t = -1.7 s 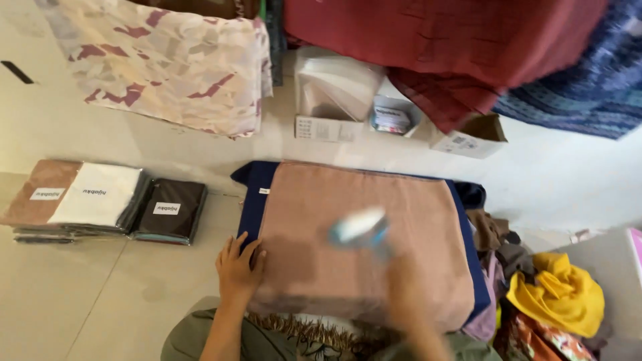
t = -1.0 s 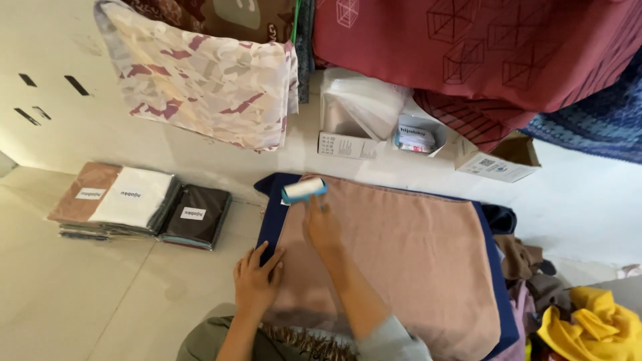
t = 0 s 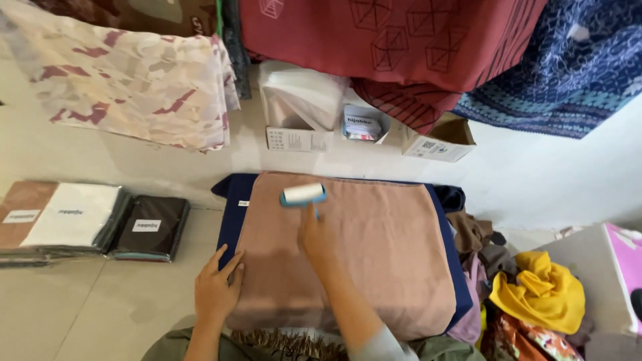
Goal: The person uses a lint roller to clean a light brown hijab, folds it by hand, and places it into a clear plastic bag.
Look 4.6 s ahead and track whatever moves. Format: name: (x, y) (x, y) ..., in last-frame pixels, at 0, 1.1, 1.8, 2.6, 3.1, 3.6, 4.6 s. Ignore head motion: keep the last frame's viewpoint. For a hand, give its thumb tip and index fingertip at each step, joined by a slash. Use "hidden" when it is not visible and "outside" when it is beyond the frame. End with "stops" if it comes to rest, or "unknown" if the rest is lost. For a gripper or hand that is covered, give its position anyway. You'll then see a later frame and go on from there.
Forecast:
blue lint roller: (305, 199) (355, 238) (375, 193) (420, 242) (428, 244) (442, 245) (477, 148)
left hand: (241, 267)/(242, 253) (241, 275)/(244, 258) (238, 277)/(242, 261) (235, 283)/(237, 269) (229, 278)/(230, 261) (228, 281)/(232, 265) (240, 256)/(227, 232)
right hand: (307, 224)/(310, 201) (357, 275)/(368, 251) (382, 209)/(385, 190) (422, 271)/(431, 249) (429, 278)/(439, 256) (443, 275)/(454, 257) (488, 184)/(493, 160)

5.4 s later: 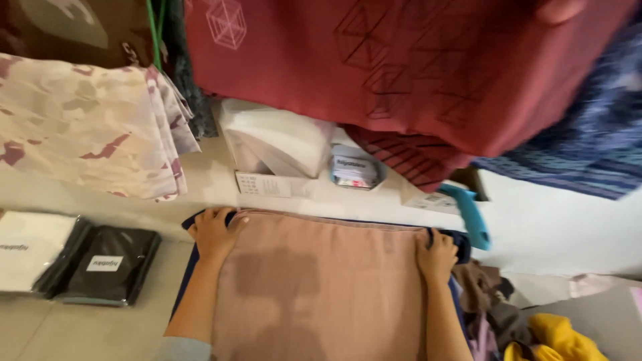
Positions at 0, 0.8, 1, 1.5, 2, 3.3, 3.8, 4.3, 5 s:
light brown hijab: (321, 291) (322, 309) (324, 312) (318, 304) (314, 315) (318, 318) (316, 317) (317, 321) (320, 284)
left hand: (247, 221)/(235, 211) (233, 210)/(227, 207) (227, 205)/(226, 205) (217, 178)/(224, 180) (205, 241)/(206, 235) (235, 243)/(236, 237) (238, 228)/(237, 228) (232, 234)/(232, 232) (252, 201)/(243, 202)
right hand: (417, 237)/(432, 229) (440, 243)/(440, 244) (447, 242)/(449, 247) (453, 215)/(443, 211) (447, 268)/(447, 267) (425, 270)/(427, 261) (430, 256)/(429, 260) (426, 264)/(429, 262) (423, 223)/(430, 227)

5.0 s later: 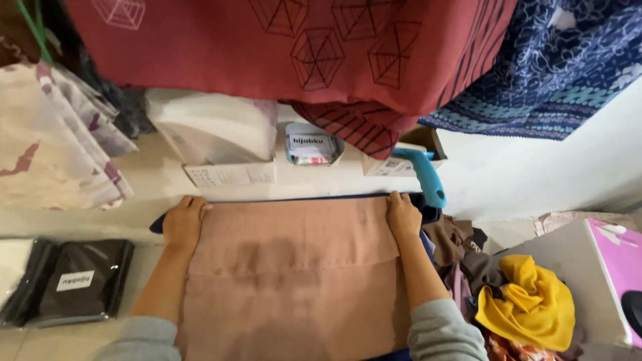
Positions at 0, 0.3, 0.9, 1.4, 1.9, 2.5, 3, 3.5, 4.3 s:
light brown hijab: (295, 276) (296, 285) (298, 281) (300, 284) (302, 278) (306, 279) (304, 276) (303, 280) (292, 250)
left hand: (211, 206)/(202, 208) (235, 236)/(228, 218) (188, 271)/(182, 261) (176, 337)/(165, 337) (177, 348)/(167, 355) (200, 360)/(192, 353) (202, 355)/(195, 354) outside (187, 220)/(181, 223)
right hand: (387, 199)/(394, 201) (356, 226)/(363, 211) (421, 274)/(431, 269) (425, 328)/(429, 335) (435, 324)/(435, 330) (427, 324)/(431, 331) (427, 323)/(428, 324) (432, 349)/(429, 326) (401, 211)/(400, 211)

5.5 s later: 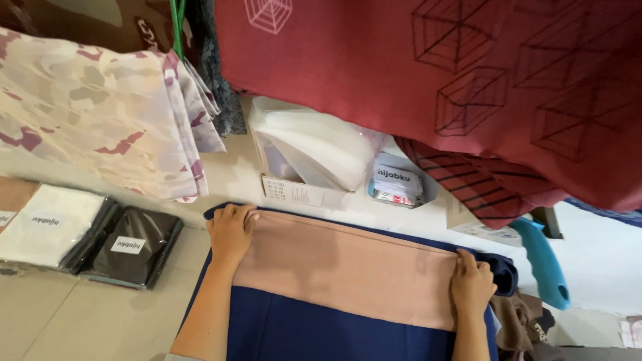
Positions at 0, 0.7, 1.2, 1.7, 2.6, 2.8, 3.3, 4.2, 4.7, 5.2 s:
blue lint roller: (535, 249) (535, 249) (535, 249) (535, 249) (535, 249) (535, 249) (504, 338) outside (406, 338) (445, 343)
light brown hijab: (346, 269) (359, 307) (345, 331) (334, 328) (341, 341) stops
left hand: (255, 217)/(252, 208) (208, 242)/(205, 237) (229, 257)/(223, 247) (247, 267)/(234, 244) (265, 307)/(255, 267) (265, 304)/(255, 265) (269, 309)/(261, 270) (261, 309)/(253, 271) stops
right hand: (459, 260)/(460, 252) (542, 318)/(538, 315) (493, 305)/(491, 305) (466, 301)/(477, 296) (456, 324)/(470, 317) (555, 279)/(547, 273) outside/(534, 349) outside outside/(420, 354) outside

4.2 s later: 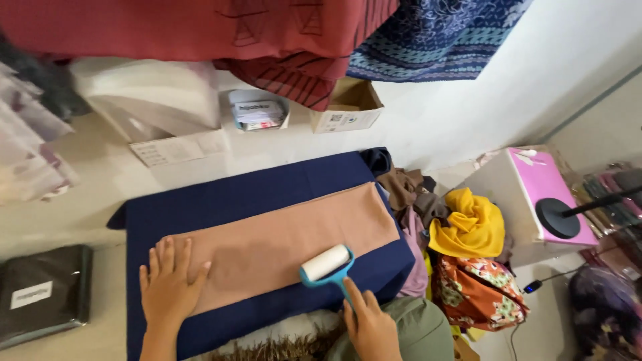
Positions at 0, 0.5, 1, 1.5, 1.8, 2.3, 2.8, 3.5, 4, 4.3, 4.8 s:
blue lint roller: (330, 270) (322, 218) (352, 211) (379, 250) (368, 205) (391, 233) (206, 281) (385, 209) (213, 246) (290, 214) (363, 199)
left hand: (208, 266)/(185, 241) (206, 269)/(184, 243) (206, 269)/(184, 244) (205, 271)/(183, 244) (204, 270)/(181, 244) (201, 264)/(177, 237) (182, 253)/(172, 230) (205, 263)/(183, 238) (196, 264)/(174, 237) (199, 264)/(178, 238) (201, 267)/(181, 241)
right hand: (347, 304)/(347, 275) (337, 249)/(338, 226) (363, 241)/(367, 221) (393, 285)/(398, 260) (378, 233)/(383, 212) (410, 262)/(411, 239) (240, 277)/(228, 268) (418, 212)/(400, 198) (250, 236)/(231, 230) (323, 206)/(308, 201) (397, 198)/(377, 189)

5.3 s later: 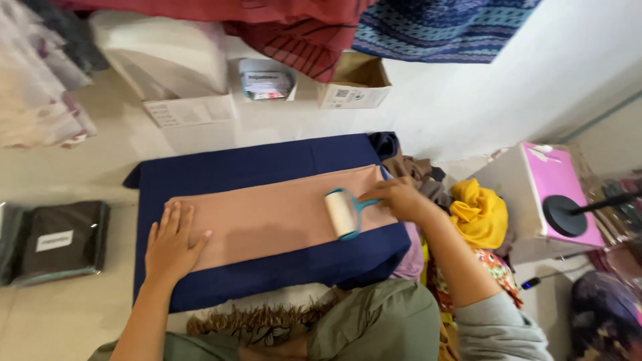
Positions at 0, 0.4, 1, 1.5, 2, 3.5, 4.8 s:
blue lint roller: (347, 212) (394, 189) (359, 69) (379, 85) stops
light brown hijab: (281, 218) (281, 218) (289, 212) (288, 206) (292, 211) (351, 205) (284, 168)
left hand: (208, 234)/(191, 209) (199, 235)/(178, 208) (195, 230)/(182, 237) (197, 227)/(186, 201) (199, 233)/(191, 200) (280, 211)/(297, 201) (250, 142)/(243, 133)
right hand: (379, 206)/(363, 200) (434, 191)/(416, 177) (376, 88)/(378, 66) (291, 238)/(277, 183) (304, 247)/(283, 187) (359, 217)/(361, 213) (336, 124)/(332, 128)

